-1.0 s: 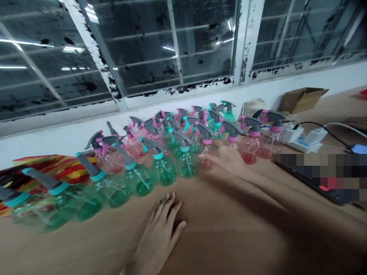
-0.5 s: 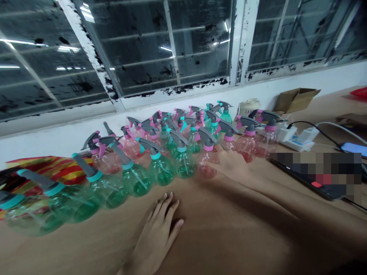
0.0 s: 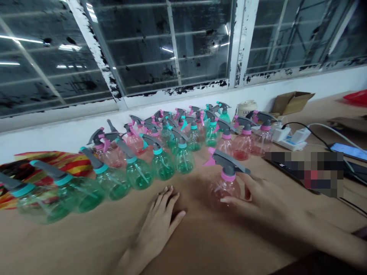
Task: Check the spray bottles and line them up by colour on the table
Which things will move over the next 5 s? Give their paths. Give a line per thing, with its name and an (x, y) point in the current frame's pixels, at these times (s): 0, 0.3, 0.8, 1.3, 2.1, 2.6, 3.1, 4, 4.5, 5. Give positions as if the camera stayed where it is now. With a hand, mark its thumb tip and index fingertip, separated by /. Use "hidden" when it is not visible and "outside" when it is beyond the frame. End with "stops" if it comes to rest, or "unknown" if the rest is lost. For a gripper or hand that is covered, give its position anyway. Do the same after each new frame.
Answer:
pink spray bottle: (227, 187) (230, 213) (240, 216) (239, 201) (216, 182) stops
left hand: (183, 212)/(179, 195) (219, 259)/(203, 197) (249, 257)/(230, 199) (217, 231)/(207, 191) (193, 208)/(191, 186) (194, 209)/(191, 188) (194, 209)/(190, 189) stops
right hand: (226, 198)/(231, 181) (232, 237)/(232, 208) unknown

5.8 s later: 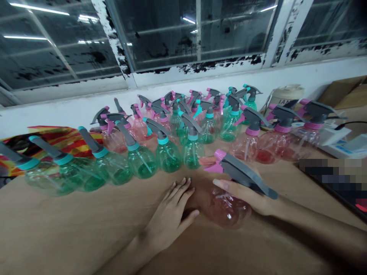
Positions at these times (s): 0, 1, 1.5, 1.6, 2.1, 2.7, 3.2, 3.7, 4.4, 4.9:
pink spray bottle: (231, 197) (230, 194) (230, 193) (230, 192) (236, 189) (234, 184) (234, 184) (232, 184) (234, 186) (235, 190)

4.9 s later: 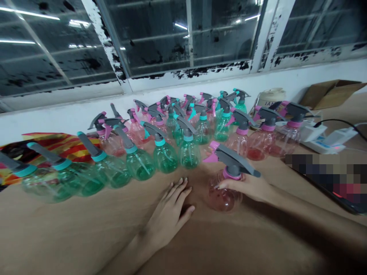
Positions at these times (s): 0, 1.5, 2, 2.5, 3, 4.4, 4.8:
pink spray bottle: (227, 183) (217, 155) (213, 145) (214, 142) stops
pink spray bottle: (239, 139) (239, 139) (239, 139) (239, 139) (242, 142) (228, 208) (212, 202)
right hand: (215, 182)/(216, 173) (221, 156)/(223, 144) (212, 149)/(216, 139) (250, 144)/(254, 137) (237, 141)/(245, 132) (212, 202)/(213, 191) (205, 192)/(206, 195)

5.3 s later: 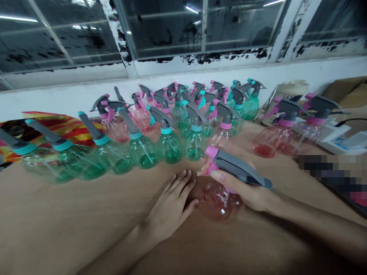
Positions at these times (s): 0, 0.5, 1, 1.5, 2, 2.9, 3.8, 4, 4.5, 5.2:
pink spray bottle: (224, 192) (222, 186) (222, 188) (221, 187) (220, 189) (220, 188) (220, 188) (221, 188) (221, 187) (221, 185)
right hand: (209, 175)/(208, 177) (208, 173)/(202, 169) (209, 175)/(200, 170) (208, 175)/(197, 171) (211, 173)/(214, 184) (209, 173)/(211, 180) (206, 172)/(205, 178) (208, 171)/(211, 181) (209, 173)/(204, 171) (207, 173)/(200, 169)

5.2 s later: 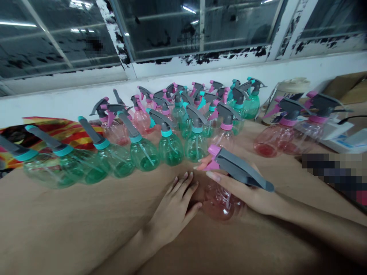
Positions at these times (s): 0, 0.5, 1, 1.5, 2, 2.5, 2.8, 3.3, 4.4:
pink spray bottle: (225, 190) (225, 190) (224, 188) (224, 189) (226, 193) (227, 188) (225, 189) (252, 178) (248, 132)
left hand: (200, 205)/(198, 184) (201, 204)/(198, 184) (200, 204)/(198, 184) (199, 204)/(198, 183) (200, 203)/(197, 183) (198, 203)/(197, 184) (199, 202)/(197, 183) (198, 200)/(196, 182) (191, 197)/(194, 178)
right hand: (209, 176)/(202, 172) (210, 171)/(211, 176) (211, 172)/(209, 173) (210, 174)/(205, 171) (210, 173)/(215, 183) (207, 187)/(208, 171) (216, 193)/(220, 157) (249, 172)/(248, 165) (245, 124)/(251, 123)

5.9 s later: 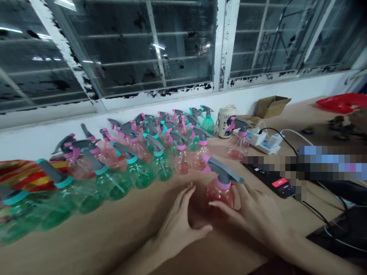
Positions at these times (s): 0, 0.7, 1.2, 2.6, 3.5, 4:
pink spray bottle: (221, 193) (196, 239) (194, 217) (198, 214) (182, 201) hidden
left hand: (203, 226)/(195, 189) outside/(201, 218) (173, 237)/(170, 201) (170, 231)/(170, 204) stops
right hand: (215, 204)/(229, 191) (173, 239)/(162, 209) (181, 200)/(176, 199) (187, 201)/(183, 200) (167, 188)/(168, 186) unknown

